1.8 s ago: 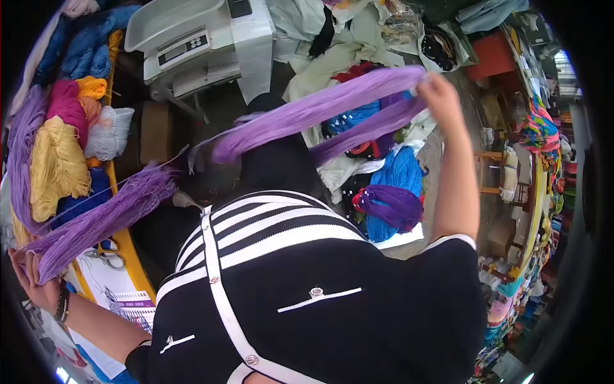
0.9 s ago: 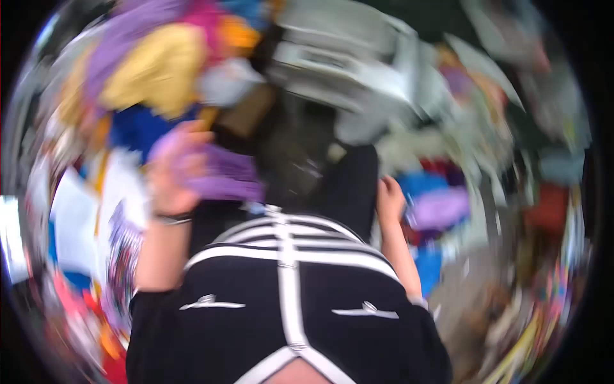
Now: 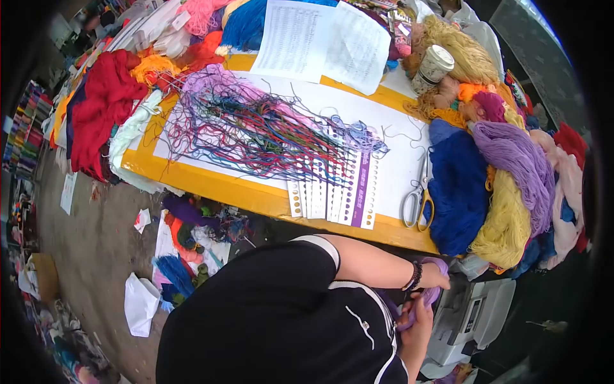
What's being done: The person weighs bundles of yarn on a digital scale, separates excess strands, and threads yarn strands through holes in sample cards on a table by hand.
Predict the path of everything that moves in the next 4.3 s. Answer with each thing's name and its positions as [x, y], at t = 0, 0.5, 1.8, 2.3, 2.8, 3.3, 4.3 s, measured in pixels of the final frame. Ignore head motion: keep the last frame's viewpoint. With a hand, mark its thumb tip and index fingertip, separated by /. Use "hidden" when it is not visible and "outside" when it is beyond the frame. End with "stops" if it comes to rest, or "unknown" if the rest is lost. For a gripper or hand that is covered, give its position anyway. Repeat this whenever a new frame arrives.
large lilac yarn skein: [432, 283] [449, 268] [417, 308] [417, 310] [419, 310] [439, 286] [445, 308]
left hand: [447, 288]/[448, 281] [464, 295]/[476, 280] [420, 274]/[416, 279] [423, 271]/[415, 289] [436, 284]/[418, 307] [451, 292]/[452, 294] [458, 300]/[459, 308]
right hand: [422, 298]/[416, 296] [431, 295]/[441, 286] [450, 300]/[442, 287] [447, 300]/[441, 289] [447, 299]/[438, 292] [424, 300]/[422, 291] [453, 315]/[451, 307]

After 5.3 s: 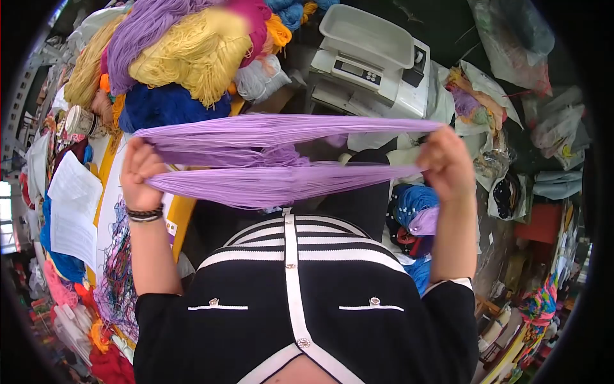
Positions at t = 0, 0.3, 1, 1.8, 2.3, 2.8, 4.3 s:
large lilac yarn skein: [211, 154] [256, 183] [232, 169] [292, 162] [244, 174] hidden [277, 147]
thin lilac yarn bundle: [374, 128] [407, 148] [441, 147] [384, 93] [415, 43] hidden [368, 44]
left hand: [130, 141]/[133, 144] [104, 145]/[103, 148] [170, 125]/[192, 85] [274, 118]/[298, 110] [240, 150]/[252, 147] unknown
right hand: [439, 131]/[431, 134] [514, 161]/[511, 165] [474, 152]/[462, 149] [425, 90]/[408, 103] unknown

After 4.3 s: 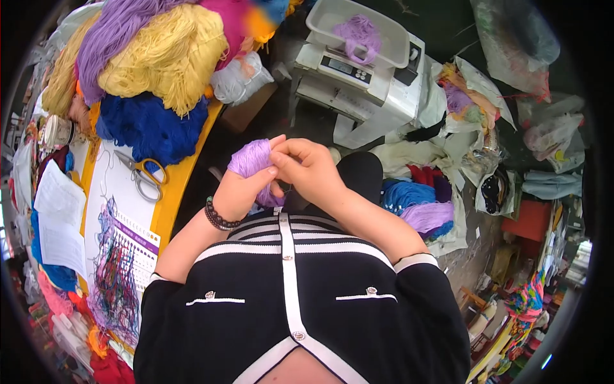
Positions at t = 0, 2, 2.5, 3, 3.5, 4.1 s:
large lilac yarn skein: [254, 165] [239, 177] [237, 175] [244, 177] [249, 177] [250, 178]
left hand: [274, 167]/[282, 142] [215, 167]/[218, 170] [219, 167]/[220, 171] [220, 167]/[223, 171] stops
right hand: [275, 160]/[275, 166] outside [380, 65]/[382, 60] [417, 94]/[417, 94] [413, 103]/[413, 100] [411, 97]/[411, 99]

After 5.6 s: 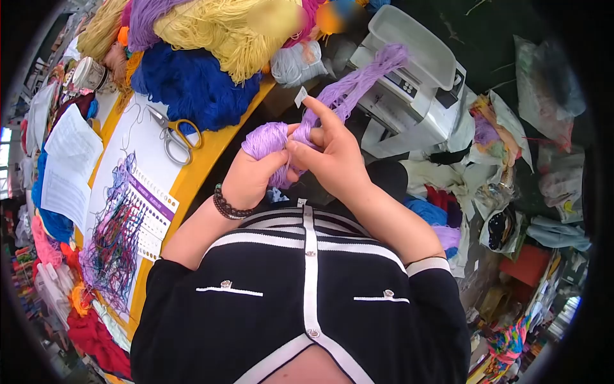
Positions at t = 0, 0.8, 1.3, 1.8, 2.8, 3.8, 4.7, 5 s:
large lilac yarn skein: [267, 146] [256, 174] [283, 168] [278, 158] [278, 158] [287, 161] [272, 174] [307, 174]
thin lilac yarn bundle: [347, 88] [317, 150] [314, 184] [311, 170] [312, 178] [322, 173] [353, 189] [356, 192]
small white sticker label: [300, 97] [319, 101] [298, 117] [328, 158] [313, 146] [315, 159] [394, 215] [395, 215]
left hand: [285, 149]/[297, 127] [265, 171]/[278, 150] [307, 174]/[317, 182] [310, 161]/[316, 169] [311, 166]/[310, 172] [312, 166]/[312, 176] [264, 141]/[279, 137] [305, 157]/[342, 141]
right hand: [296, 147]/[306, 106] [313, 157]/[323, 113] [319, 211]/[303, 141] [340, 181]/[342, 168] [327, 173]/[330, 168] [333, 172]/[333, 171] [464, 222]/[467, 221] [341, 182]/[335, 172]

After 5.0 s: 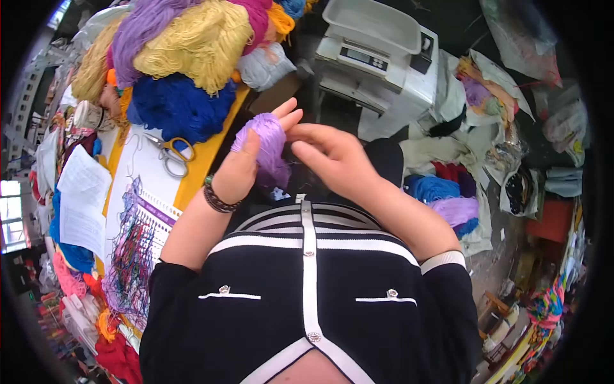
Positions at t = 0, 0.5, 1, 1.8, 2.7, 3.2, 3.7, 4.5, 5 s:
large lilac yarn skein: [265, 146] [261, 139] [233, 135] [180, 151] [234, 131] [252, 132] [265, 134] [265, 122] [275, 136]
thin lilac yarn bundle: [355, 177] [361, 180] [369, 183] stops
thin lilac yarn bundle: hidden hidden [357, 96] [412, 135] [530, 150] [466, 69] [387, 17] [371, 31] [371, 31]
left hand: [251, 127]/[296, 113] [266, 129]/[281, 123] [154, 121]/[157, 119] [103, 120]/[110, 112] [152, 76]/[168, 70] unknown
right hand: [302, 149]/[297, 143] [285, 137]/[274, 135] [423, 108]/[411, 112] [542, 180]/[540, 175] unknown

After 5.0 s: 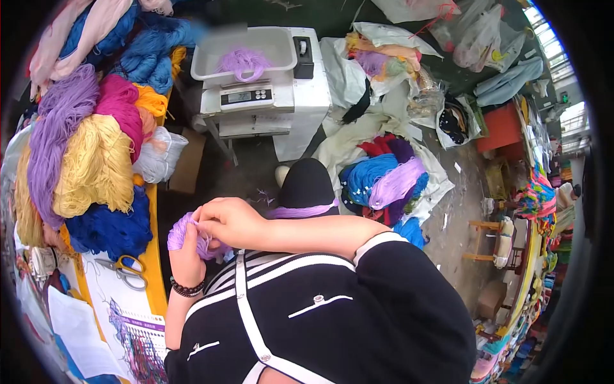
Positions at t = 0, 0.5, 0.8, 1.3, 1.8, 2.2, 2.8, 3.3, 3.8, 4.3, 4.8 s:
large lilac yarn skein: [192, 236] [189, 235] [186, 235] [188, 234] [184, 234] [176, 232] [170, 245] [173, 256] [192, 239] [211, 210] [217, 192]
thin lilac yarn bundle: [245, 63] [245, 63] [245, 63] [245, 63] [245, 63] [239, 62] [197, 166] [205, 181] [224, 174] [243, 207] [235, 194]
left hand: [191, 224]/[200, 212] [202, 229]/[203, 213] [201, 228]/[201, 211] [198, 229]/[202, 212] [194, 226]/[200, 213] [179, 222]/[187, 213] [185, 237]/[183, 219] [182, 252]/[186, 230] [212, 235]/[230, 233] [217, 206]/[217, 210] [209, 190]/[208, 198]
right hand: [204, 227]/[208, 227] [205, 225]/[208, 228] [202, 222]/[202, 225] [204, 223]/[206, 224] [208, 182]/[214, 181] [244, 86]/[240, 74] [181, 232]/[184, 234] [184, 232]/[186, 238] [231, 259]/[231, 250] [263, 139]/[264, 139] [300, 85]/[299, 83]

